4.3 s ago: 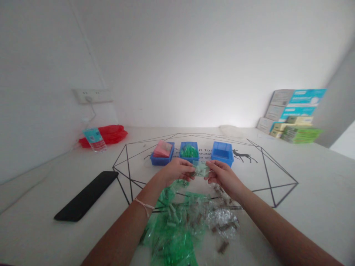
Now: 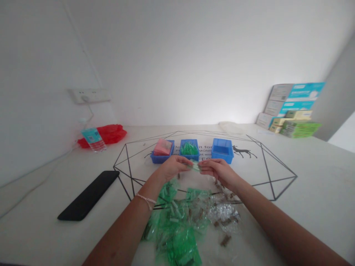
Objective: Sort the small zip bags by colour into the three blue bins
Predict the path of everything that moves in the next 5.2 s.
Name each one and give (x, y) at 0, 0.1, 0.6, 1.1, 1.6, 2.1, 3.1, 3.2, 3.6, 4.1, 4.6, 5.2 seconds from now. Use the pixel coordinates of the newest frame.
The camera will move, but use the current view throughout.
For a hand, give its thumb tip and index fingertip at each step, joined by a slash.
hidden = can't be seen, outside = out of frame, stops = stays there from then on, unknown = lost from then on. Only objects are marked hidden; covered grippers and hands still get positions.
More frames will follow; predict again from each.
small green zip bag: (196, 166) (197, 167) (199, 161) (201, 144) (192, 149) hidden hidden hidden hidden hidden hidden hidden
small green zip bag: (197, 196) (197, 196) (197, 196) (197, 196) (197, 196) (197, 196) (199, 168) (198, 167) (197, 164) (205, 156) (197, 147) (190, 149)
left hand: (194, 171)/(192, 164) (192, 173)/(193, 165) (199, 161)/(194, 166) (197, 164)/(193, 167) (196, 164)/(193, 167) (194, 164)/(191, 167) (198, 168)/(195, 164) (196, 168)/(194, 163) (196, 165)/(194, 162) (199, 165)/(194, 161) (195, 163)/(192, 161) (194, 162)/(191, 160)
right hand: (200, 164)/(200, 164) (201, 165)/(199, 164) (198, 162)/(204, 166) (203, 145)/(202, 149) (195, 149)/(194, 149) (192, 172)/(193, 173) (201, 166)/(204, 166) (201, 168)/(203, 164) (205, 165)/(202, 162) (207, 154)/(208, 156) (198, 149)/(197, 151) (195, 145)/(197, 147)

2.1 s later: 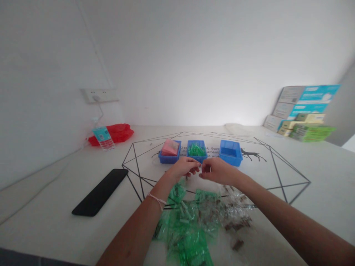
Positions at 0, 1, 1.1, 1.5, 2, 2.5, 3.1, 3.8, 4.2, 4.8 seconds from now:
small green zip bag: (206, 197) (208, 170) (208, 169) (206, 166) (214, 158) (206, 148) (199, 150) hidden hidden hidden
small green zip bag: (194, 246) (194, 246) (194, 246) (194, 246) (194, 246) (194, 246) (194, 246) (200, 229) (214, 169) (209, 165)
right hand: (202, 174)/(202, 175) (211, 168)/(214, 168) (212, 170)/(213, 166) (215, 167)/(212, 164) (216, 156)/(218, 158) (206, 150)/(206, 152) (204, 147)/(206, 149) (200, 245)/(199, 226) (211, 166)/(214, 166) (213, 162)/(214, 169)

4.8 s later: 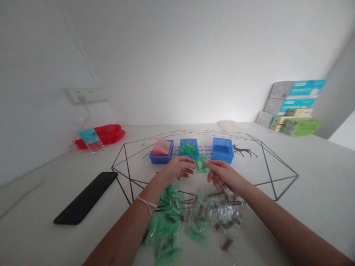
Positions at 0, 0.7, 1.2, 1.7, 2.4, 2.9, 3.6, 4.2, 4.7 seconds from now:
small green zip bag: (201, 164) (202, 165) (206, 150) (194, 147) (190, 149) hidden hidden hidden hidden
small green zip bag: (170, 194) (170, 194) (170, 194) (170, 194) (170, 194) (170, 194) (199, 162) (199, 176) (203, 181)
left hand: (198, 166)/(194, 163) (200, 169)/(196, 164) (193, 159)/(190, 158) (193, 160)/(190, 160) (188, 156)/(185, 156) (180, 152)/(178, 153) (195, 167)/(193, 162) (196, 167)/(194, 164) (200, 170)/(197, 167)
right hand: (203, 161)/(204, 168) (200, 166)/(202, 168) (206, 151)/(206, 154) (197, 147)/(197, 150) (194, 147)/(196, 145) (176, 181)/(175, 184) (202, 162)/(204, 161) (201, 165)/(200, 165) (197, 170)/(200, 171)

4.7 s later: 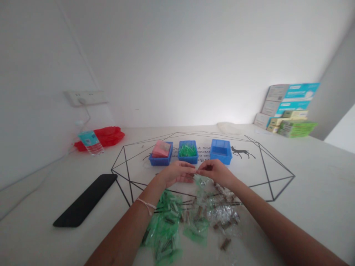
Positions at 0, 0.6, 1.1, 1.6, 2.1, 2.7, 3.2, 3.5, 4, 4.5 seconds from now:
small green zip bag: (202, 182) (200, 154) (193, 145) (190, 150) hidden hidden hidden hidden hidden hidden
small green zip bag: (172, 202) (172, 202) (172, 202) (172, 202) (172, 202) (182, 174) (195, 167) (195, 167) (195, 167) (197, 147)
left hand: (199, 172)/(196, 169) (193, 162)/(190, 161) (192, 163)/(190, 163) (192, 162)/(189, 163) (178, 153)/(176, 156) (181, 154)/(180, 156) (194, 169)/(189, 164) (194, 170)/(191, 165) (195, 171)/(191, 164) (191, 164)/(188, 162)
right hand: (196, 171)/(199, 173) (195, 152)/(199, 156) (193, 142)/(194, 143) (189, 146)/(188, 142) (173, 167)/(176, 172) (185, 173)/(187, 173) (197, 161)/(199, 164) (199, 155)/(198, 161) (194, 167)/(196, 167) (199, 147)/(200, 151)

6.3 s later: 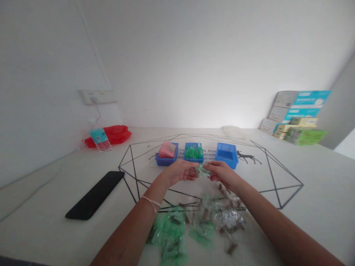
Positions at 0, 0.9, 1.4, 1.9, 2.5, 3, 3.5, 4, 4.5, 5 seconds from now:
small green zip bag: (202, 172) (202, 168) (201, 169) (196, 151) (188, 153) hidden hidden hidden hidden hidden
small green zip bag: (175, 219) (175, 219) (175, 219) (175, 219) (175, 219) (175, 219) (198, 175) (203, 169) (201, 169) (201, 150)
left hand: (200, 165)/(199, 167) (199, 172)/(199, 167) (194, 171)/(199, 167) (191, 169)/(195, 166) (185, 164)/(188, 160) (184, 163)/(186, 158) (199, 165)/(198, 168) (202, 172)/(198, 168) (202, 169)/(200, 165) (199, 162)/(195, 166)
right hand: (201, 166)/(203, 169) (205, 165)/(206, 165) (202, 167)/(203, 169) (198, 151)/(198, 154) (191, 150)/(190, 149) (176, 207)/(184, 204) (203, 168)/(203, 170) (207, 156)/(208, 168) (203, 168)/(204, 164) (203, 150)/(205, 154)

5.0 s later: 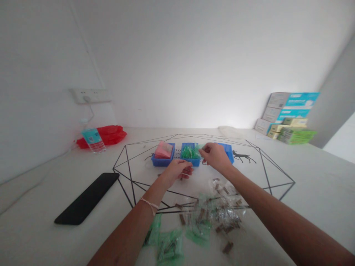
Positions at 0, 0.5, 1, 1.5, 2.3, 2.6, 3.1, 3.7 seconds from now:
small green zip bag: (197, 151) (186, 153) (186, 153) hidden hidden hidden hidden hidden
small green zip bag: hidden (203, 202) (203, 202) (203, 202) (200, 173) (200, 172) (199, 171) (195, 142)
left hand: (196, 163)/(193, 167) (193, 164)/(191, 166) (193, 164)/(191, 167) (193, 164)/(191, 168) (202, 175)/(198, 172) (200, 174)/(197, 169) (196, 177)/(197, 170) (186, 171)/(191, 167)
right hand: (200, 150)/(202, 155) (192, 148)/(189, 147) (189, 155)/(188, 149) (203, 186)/(201, 191) (203, 167)/(204, 168) (203, 167)/(204, 173) (201, 171)/(204, 169) (199, 139)/(198, 138)

